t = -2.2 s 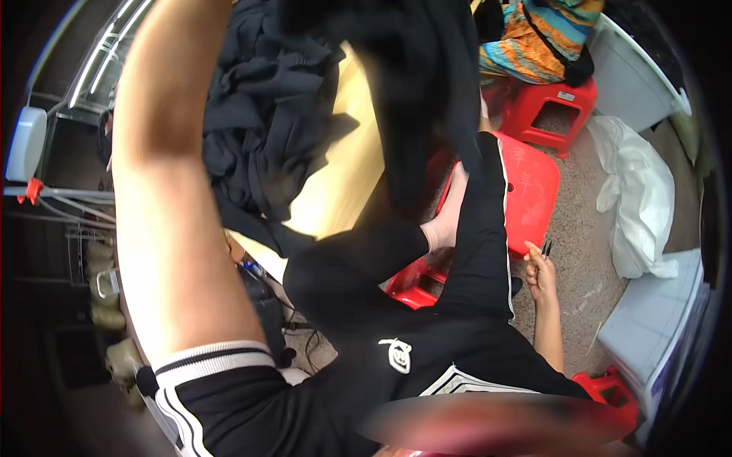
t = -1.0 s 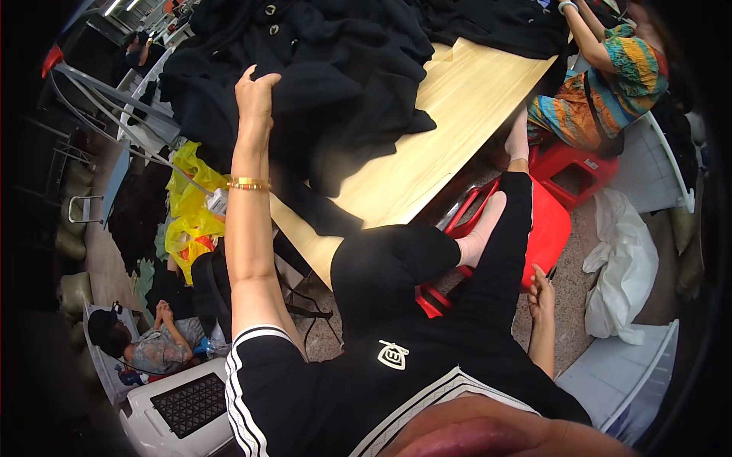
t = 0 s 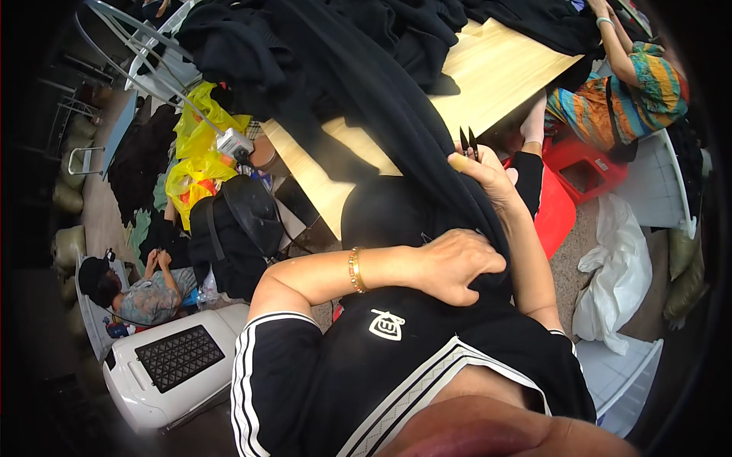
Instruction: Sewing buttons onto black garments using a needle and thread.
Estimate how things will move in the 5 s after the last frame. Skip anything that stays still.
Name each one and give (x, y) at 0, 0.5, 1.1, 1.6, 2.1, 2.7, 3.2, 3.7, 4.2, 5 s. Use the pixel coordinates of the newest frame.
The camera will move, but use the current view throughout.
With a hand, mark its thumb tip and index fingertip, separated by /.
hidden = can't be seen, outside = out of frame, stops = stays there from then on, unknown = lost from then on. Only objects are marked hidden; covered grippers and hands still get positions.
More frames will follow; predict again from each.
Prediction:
black knit cardigan with buttons: (383, 114) (416, 137) (393, 185) (322, 71) (351, 137) (372, 152) (377, 143) (405, 188) (422, 184) (421, 184)
metal thread snips: (469, 146) (558, 247) (645, 230) hidden hidden hidden hidden hidden (480, 177) (483, 172)
left hand: (471, 291)/(476, 273) (337, 60)/(340, 63) (101, 228)/(118, 183) (54, 190)/(67, 161) (265, 183)/(266, 176) (354, 73)/(353, 56) outside (411, 149)/(419, 122) (421, 157)/(432, 132) (413, 147)/(418, 136)
right hand: (456, 152)/(447, 146) (530, 268)/(527, 245) (635, 223)/(624, 215) (527, 69)/(511, 48) (453, 78)/(464, 82) (469, 121)/(471, 112) (465, 123)/(469, 113) (468, 96)/(463, 91) (446, 175)/(450, 139) (464, 183)/(469, 145)

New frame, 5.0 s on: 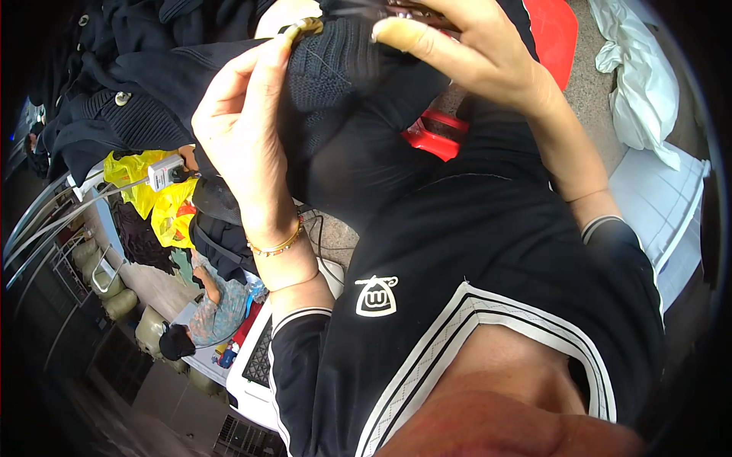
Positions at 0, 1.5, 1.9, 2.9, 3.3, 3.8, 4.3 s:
black knit cardigan with buttons: (326, 86) (327, 81) (302, 86) (289, 97) (297, 99) (294, 97) (302, 90)
metal thread snips: (400, 13) (399, 8) (376, 12) (317, 32) (293, 41) (289, 28) (301, 22)
left hand: (275, 53)/(273, 34) (233, 21)/outside (229, 9)/outside (212, 103)/(219, 62) (247, 91)/(239, 53) (230, 82)/(229, 52) (242, 70)/(233, 25)
right hand: (382, 46)/outside (345, 27)/outside outside (323, 50)/outside (317, 66)/(271, 6) (308, 38)/outside (270, 60)/(245, 34)

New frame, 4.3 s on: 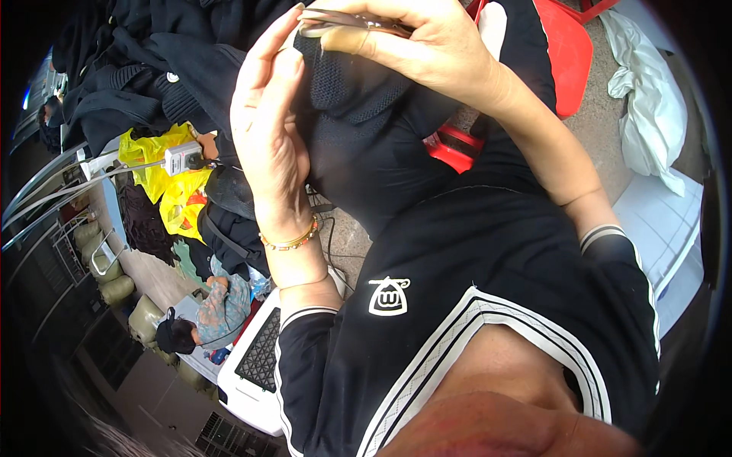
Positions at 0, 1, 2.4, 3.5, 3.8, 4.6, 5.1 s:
black knit cardigan with buttons: (343, 86) (347, 83) (349, 90) (332, 125) (334, 153) (333, 158) (331, 134)
metal thread snips: (355, 22) (366, 31) (384, 40) (388, 15) (355, 67) (368, 160) (348, 71)
left hand: (290, 58)/(283, 16) (297, 47)/(296, 24) (299, 50)/(300, 20) (256, 119)/(239, 65) (273, 99)/(260, 59) (277, 90)/(272, 69) (257, 98)/(263, 72)
right hand: (321, 51)/(302, 24) (374, 35)/outside (382, 56)/outside (326, 23)/outside (326, 121)/(298, 56) (348, 122)/(341, 116) (363, 83)/(322, 37)

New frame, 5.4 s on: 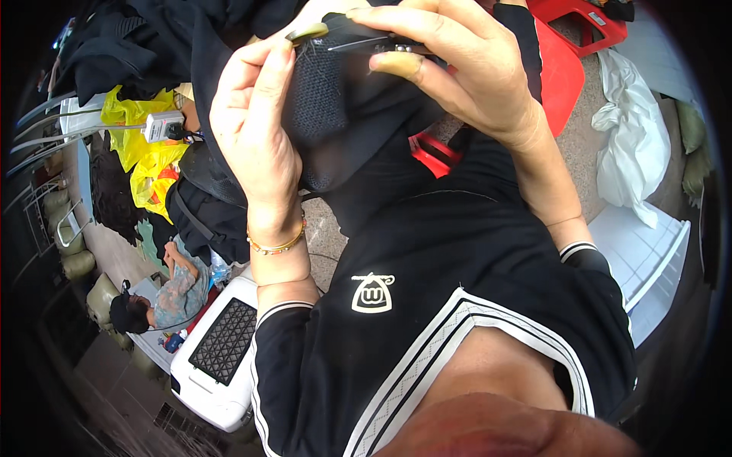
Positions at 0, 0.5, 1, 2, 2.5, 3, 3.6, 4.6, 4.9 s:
black knit cardigan with buttons: (343, 103) (343, 100) (343, 100) (345, 100) (350, 101) (350, 103) (337, 109) (356, 88) (344, 105)
metal thread snips: (380, 45) (359, 40) (362, 43) (354, 41) (362, 40) (361, 41) (393, 53) (469, 57) (380, 29)
right hand: (379, 70)/(363, 10) (375, 65)/(357, 6) (377, 64)/(358, 7) (374, 63)/(355, 8) (381, 55)/(362, 12) (382, 53)/(356, 9) (343, 70)/(355, 18) (419, 66)/(421, 61) (348, 51)/(325, 23)

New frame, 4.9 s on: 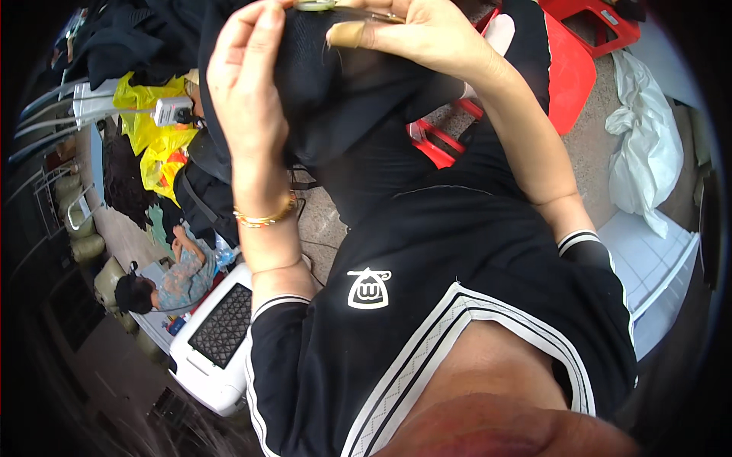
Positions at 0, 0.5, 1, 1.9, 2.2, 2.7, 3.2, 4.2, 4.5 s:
black knit cardigan with buttons: (337, 86) (332, 67) (331, 94) (340, 113) (342, 116) (344, 118) (344, 116) (340, 108) (338, 110)
metal thread snips: (372, 14) outside outside (362, 75) (348, 85) (336, 80) (355, 67) (344, 50) (350, 49)
left hand: (258, 12)/outside (202, 52)/(227, 43) (237, 131)/(230, 90) (309, 108)/(295, 97) (312, 107)/(301, 99) (312, 106)/(300, 98) (308, 101)/(292, 92) (307, 81)/(291, 70) (295, 68)/(285, 70)
right hand: (341, 35)/(320, 10) outside outside (368, 86)/(355, 54) (360, 94)/(341, 61) (350, 81)/(336, 56) (336, 86)/(313, 49) (323, 67)/(318, 53) (324, 73)/(320, 43)

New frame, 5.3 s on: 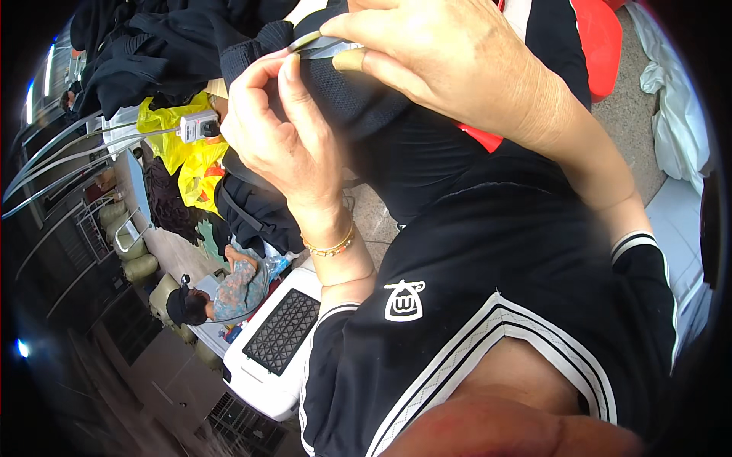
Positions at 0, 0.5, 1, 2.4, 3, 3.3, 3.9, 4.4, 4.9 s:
black knit cardigan with buttons: (349, 97) (349, 93) (328, 96) (355, 91) (344, 99) (329, 112) (316, 112) (346, 102) (342, 98)
metal thread snips: (334, 48) (334, 46) (376, 30) (438, 6) (345, 49) (311, 78) (300, 54) (337, 48) (319, 31)
left hand: (292, 59)/(281, 62) (284, 67)/(280, 68) (245, 150)/(251, 106) (315, 104)/(283, 90) (307, 88)/(290, 81) (283, 90)/(271, 85) (240, 111)/(234, 102) (321, 90)/(292, 82) (290, 80)/(279, 77)
right hand: (356, 41)/(354, 19) (355, 36)/(353, 22) (353, 65)/(343, 23) (390, 24)/outside (361, 62)/(319, 25) (333, 82)/(290, 61) (317, 64)/(281, 39) (328, 74)/(287, 48) (301, 64)/(287, 38)

